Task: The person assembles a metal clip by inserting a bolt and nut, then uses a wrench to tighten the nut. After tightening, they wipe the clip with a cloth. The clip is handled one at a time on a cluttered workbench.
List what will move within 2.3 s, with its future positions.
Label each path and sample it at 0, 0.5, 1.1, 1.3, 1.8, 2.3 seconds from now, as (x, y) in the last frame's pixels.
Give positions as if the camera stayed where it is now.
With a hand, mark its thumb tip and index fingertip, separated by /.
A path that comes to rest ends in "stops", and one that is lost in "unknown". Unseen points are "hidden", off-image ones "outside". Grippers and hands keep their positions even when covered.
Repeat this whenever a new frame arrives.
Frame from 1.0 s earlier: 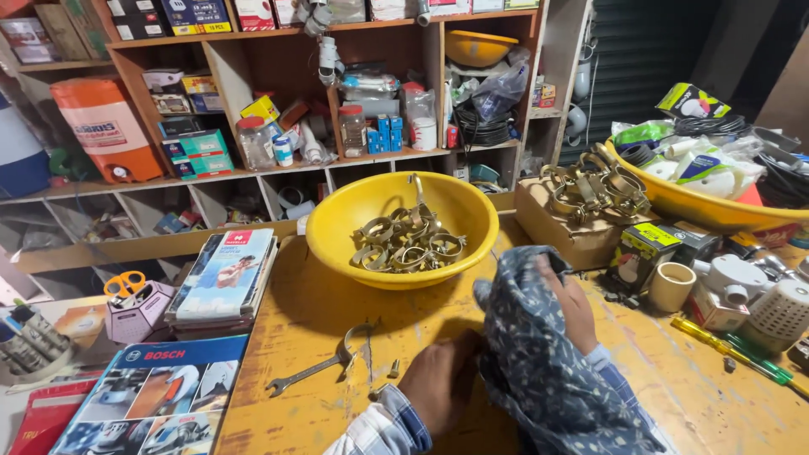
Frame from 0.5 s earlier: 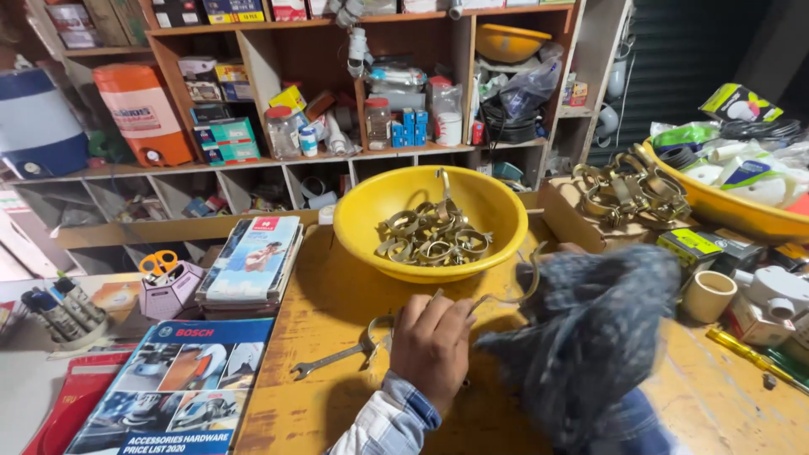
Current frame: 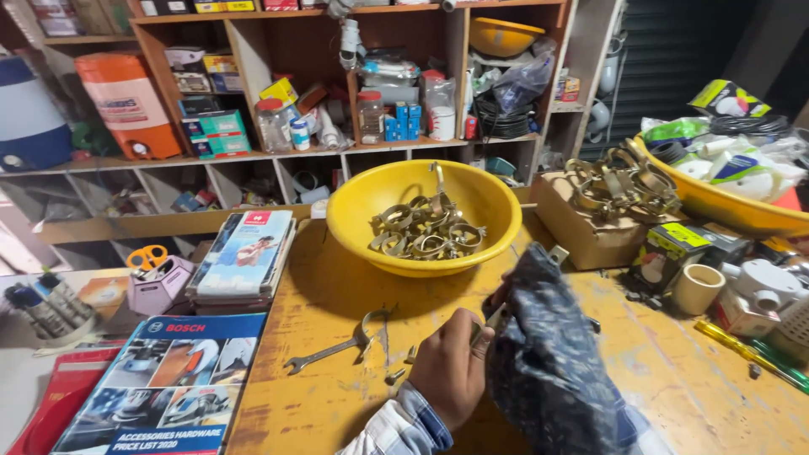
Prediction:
dark blue patterned cloth: (550, 354) (537, 350) (553, 360) (524, 368) (504, 383) (487, 421)
curved brass clip half: (498, 316) (493, 350) (539, 259) (490, 247) (475, 298) (456, 361)
left hand: (490, 329)/(476, 329) (497, 351)/(480, 353) (505, 349)/(503, 340) (475, 329)/(468, 331) (434, 290)/(432, 259) (473, 335)/(503, 314)
right hand: (520, 273)/(513, 274) (526, 286)/(531, 279) (487, 312)/(486, 301) (477, 324)/(474, 313) (448, 353)/(440, 342) (472, 359)/(461, 339)

